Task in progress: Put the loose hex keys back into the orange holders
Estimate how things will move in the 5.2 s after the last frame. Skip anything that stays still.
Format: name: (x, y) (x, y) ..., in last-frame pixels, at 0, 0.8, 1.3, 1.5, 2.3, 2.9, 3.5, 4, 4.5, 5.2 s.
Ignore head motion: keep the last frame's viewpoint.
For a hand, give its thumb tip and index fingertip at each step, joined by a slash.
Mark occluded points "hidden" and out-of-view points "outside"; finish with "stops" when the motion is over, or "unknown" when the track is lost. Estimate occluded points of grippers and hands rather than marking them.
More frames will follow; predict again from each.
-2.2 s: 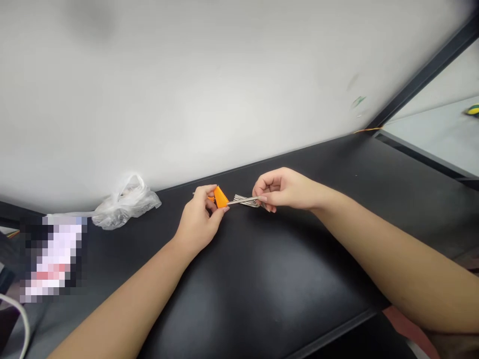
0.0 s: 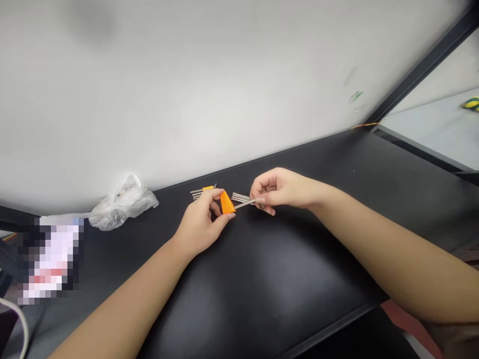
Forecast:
silver hex key: (248, 203) (237, 211) (234, 209) hidden hidden (235, 208) hidden hidden hidden hidden
right hand: (258, 205)/(259, 204) (259, 206)/(260, 207) (260, 201)/(258, 204) (258, 202)/(257, 206) (257, 199)/(256, 202) (256, 195)/(256, 200) (255, 203)/(255, 206) (244, 210)/(239, 209) (260, 206)/(262, 208) (264, 212)/(261, 213)

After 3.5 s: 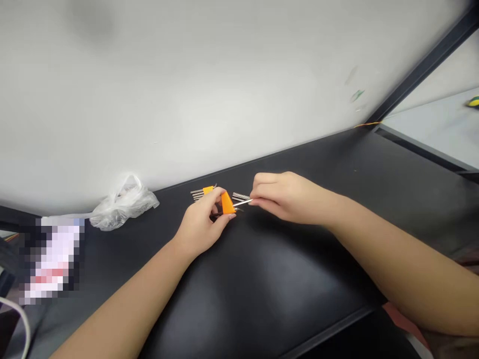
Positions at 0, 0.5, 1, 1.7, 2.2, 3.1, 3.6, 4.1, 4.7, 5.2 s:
left hand: (230, 215)/(228, 195) (232, 217)/(233, 197) (231, 216)/(231, 197) (230, 213)/(230, 194) (232, 215)/(232, 196) (235, 219)/(239, 205) (231, 215)/(233, 198) stops
right hand: (255, 203)/(255, 207) (244, 210)/(240, 209) (261, 207)/(263, 209) (265, 213)/(262, 213) (266, 206)/(262, 209) (257, 201)/(255, 203) (262, 208)/(261, 210) (266, 208)/(263, 212) (265, 207)/(267, 211) (266, 208)/(269, 212)

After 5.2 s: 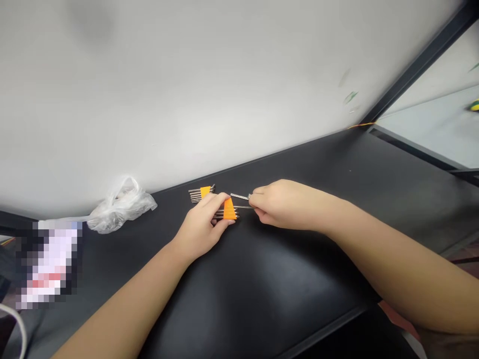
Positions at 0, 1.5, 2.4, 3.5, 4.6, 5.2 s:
orange hex key holder: (229, 209) (228, 207) (228, 206) stops
left hand: (230, 219)/(233, 201) (231, 219)/(232, 200) (231, 217)/(231, 199) (234, 219)/(232, 201) (225, 213)/(224, 194) (228, 215)/(225, 197)
right hand: (263, 209)/(266, 213) (258, 199)/(257, 201) (257, 204)/(259, 209) (233, 204)/(231, 208) (250, 204)/(248, 205) (251, 205)/(246, 206)

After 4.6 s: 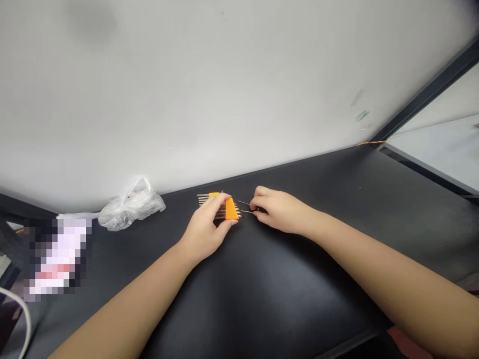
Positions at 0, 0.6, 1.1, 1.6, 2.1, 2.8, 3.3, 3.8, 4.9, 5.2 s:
orange hex key holder: (231, 209) (234, 211) (237, 216) (238, 218) (336, 349) (286, 279) (240, 232) stops
thin silver hex key: (247, 211) (244, 206) (247, 212) (250, 211) (243, 211) (246, 206) (252, 220) stops
left hand: (234, 219)/(234, 200) (237, 222)/(236, 204) (238, 227)/(240, 209) (243, 229)/(243, 209) (322, 345)/(321, 322) (279, 285)/(284, 266) (242, 242)/(238, 220) stops
right hand: (259, 212)/(256, 213) (261, 213)/(255, 215) (260, 216)/(256, 218) (263, 213)/(262, 211) (251, 209)/(251, 209) (254, 205)/(254, 205) (262, 211)/(262, 214) stops

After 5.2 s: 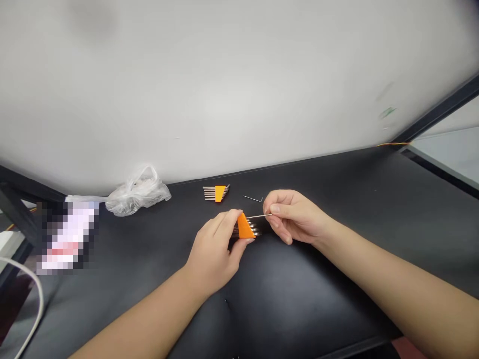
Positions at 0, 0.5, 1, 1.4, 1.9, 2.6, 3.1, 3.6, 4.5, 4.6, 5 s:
orange hex key holder: (245, 228) (248, 231) (241, 224) (242, 224) (243, 226) (243, 228) (247, 229) (251, 233) (267, 189) stops
smallest silver hex key: (253, 198) (253, 198) (258, 199) (254, 218) (255, 218) (256, 217) (256, 224) hidden hidden hidden hidden
left hand: (247, 239)/(245, 216) (249, 240)/(247, 219) (242, 234)/(241, 211) (243, 233)/(243, 213) (243, 235)/(243, 213) (246, 237)/(245, 217) (250, 241)/(250, 221) (253, 242)/(254, 223) (293, 331)/(302, 303) (297, 337)/(297, 297) (304, 353)/(287, 279)
right hand: (269, 208)/(269, 214) (254, 214)/(256, 215) (271, 206)/(270, 212) (272, 228)/(271, 230) (275, 228)/(275, 230) (273, 220)/(274, 224) (272, 220)/(262, 225) (249, 220)/(250, 221) (268, 187)/(265, 180) (267, 187)/(265, 178) (251, 195)/(243, 182)

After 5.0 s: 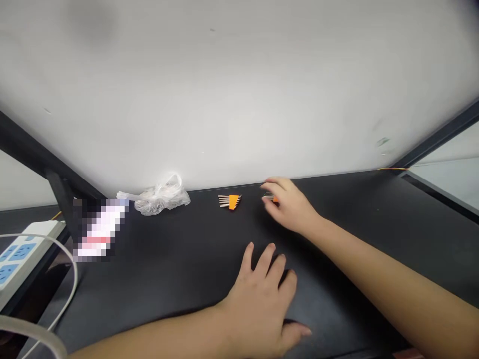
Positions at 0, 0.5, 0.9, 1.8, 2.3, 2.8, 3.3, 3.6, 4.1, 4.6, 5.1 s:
orange holder full of hex keys: (233, 201) (231, 200) (232, 201) (226, 204) (225, 204) (236, 227) (235, 226) (228, 222) (236, 220) (261, 204) (270, 216)
long metal hex key: hidden hidden hidden hidden hidden hidden (237, 215) (233, 208) (237, 202) hidden hidden
left hand: (315, 337)/(298, 275) (315, 328)/(293, 270) outside/(304, 280) (281, 308)/(283, 259) (280, 287)/(277, 250) (236, 236)/(239, 216) (242, 238)/(238, 218) (234, 229)/(231, 217) (242, 228)/(238, 214) (270, 211)/(268, 201) (279, 225)/(280, 213)
right hand: (265, 202)/(259, 190) (234, 208)/(228, 197) (235, 207)/(229, 195) (234, 206)/(226, 195) (234, 204)/(228, 197) (246, 219)/(237, 215) (241, 218)/(236, 213) (239, 208)/(237, 205) (246, 199)/(241, 198) (271, 201)/(268, 204) (283, 209)/(284, 215)

